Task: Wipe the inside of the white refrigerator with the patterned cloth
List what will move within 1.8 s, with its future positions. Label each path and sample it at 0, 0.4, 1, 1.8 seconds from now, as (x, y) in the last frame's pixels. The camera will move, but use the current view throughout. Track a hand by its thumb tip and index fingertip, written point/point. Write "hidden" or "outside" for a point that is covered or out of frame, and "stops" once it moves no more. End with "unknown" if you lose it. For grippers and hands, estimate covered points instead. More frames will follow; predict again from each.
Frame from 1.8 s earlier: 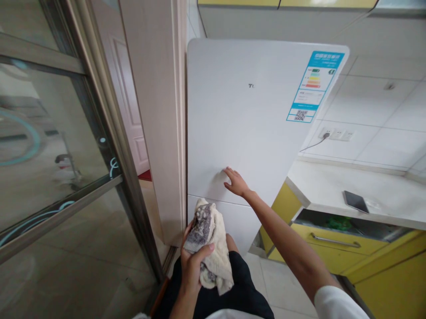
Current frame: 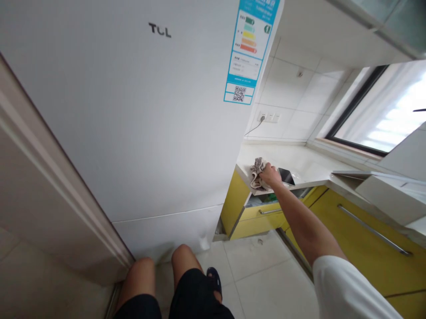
right hand: (260, 174)/(264, 168) (262, 171)/(274, 162) (267, 184)/(272, 177) (207, 250)/(205, 247)

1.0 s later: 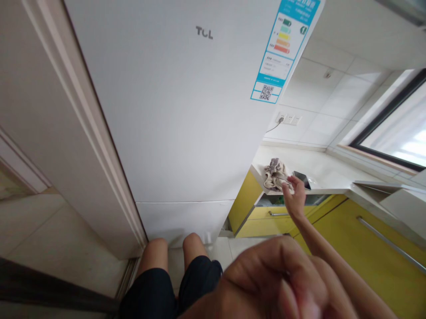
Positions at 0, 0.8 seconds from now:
right hand: (283, 183)/(288, 178) (223, 233)/(220, 231)

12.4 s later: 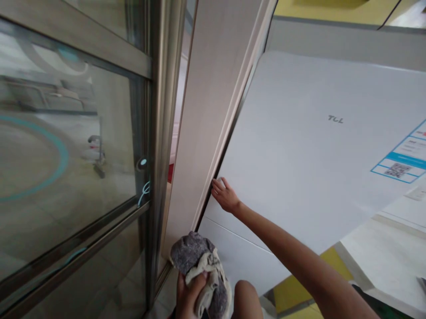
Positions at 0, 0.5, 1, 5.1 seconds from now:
white upper refrigerator door: (310, 155) (309, 160) (316, 167) outside
left hand: (203, 268)/(194, 257) (212, 288)/(198, 274) unknown
right hand: (216, 196)/(209, 191) (209, 194)/(206, 187) (206, 202)/(201, 195) unknown

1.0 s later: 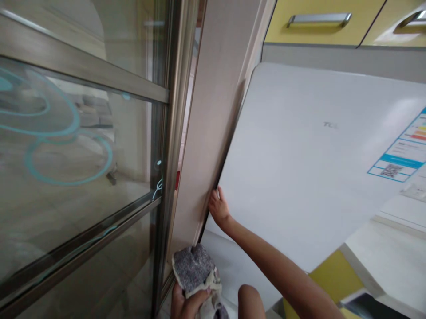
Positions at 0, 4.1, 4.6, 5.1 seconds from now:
white upper refrigerator door: (310, 168) outside outside outside

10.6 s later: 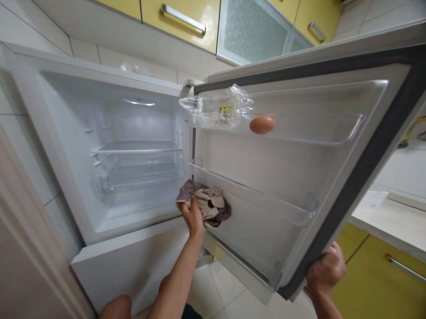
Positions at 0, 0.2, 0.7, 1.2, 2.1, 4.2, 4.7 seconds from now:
patterned cream and purple cloth: (190, 192) (173, 181) (187, 177) (201, 142) (226, 162) (197, 148) (252, 146)
right hand: (331, 248)/(319, 243) (331, 247)/(320, 243) (331, 245)/(320, 243) (330, 251)/(320, 244) (332, 254)/(321, 252) unknown

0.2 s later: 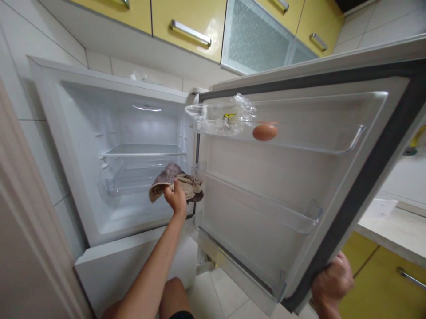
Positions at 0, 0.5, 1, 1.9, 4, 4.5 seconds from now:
patterned cream and purple cloth: (177, 184) (191, 181) (205, 147) (229, 167) (201, 152) (255, 152)
left hand: (176, 179)/(175, 180) (188, 171)/(190, 166) (206, 147)/(207, 139) (241, 169)/(238, 163) (192, 139)/(194, 140) (254, 149)/(257, 143)
right hand: (337, 256)/(325, 251) (337, 254)/(325, 252) (336, 260)/(326, 253) (338, 263)/(326, 261) unknown

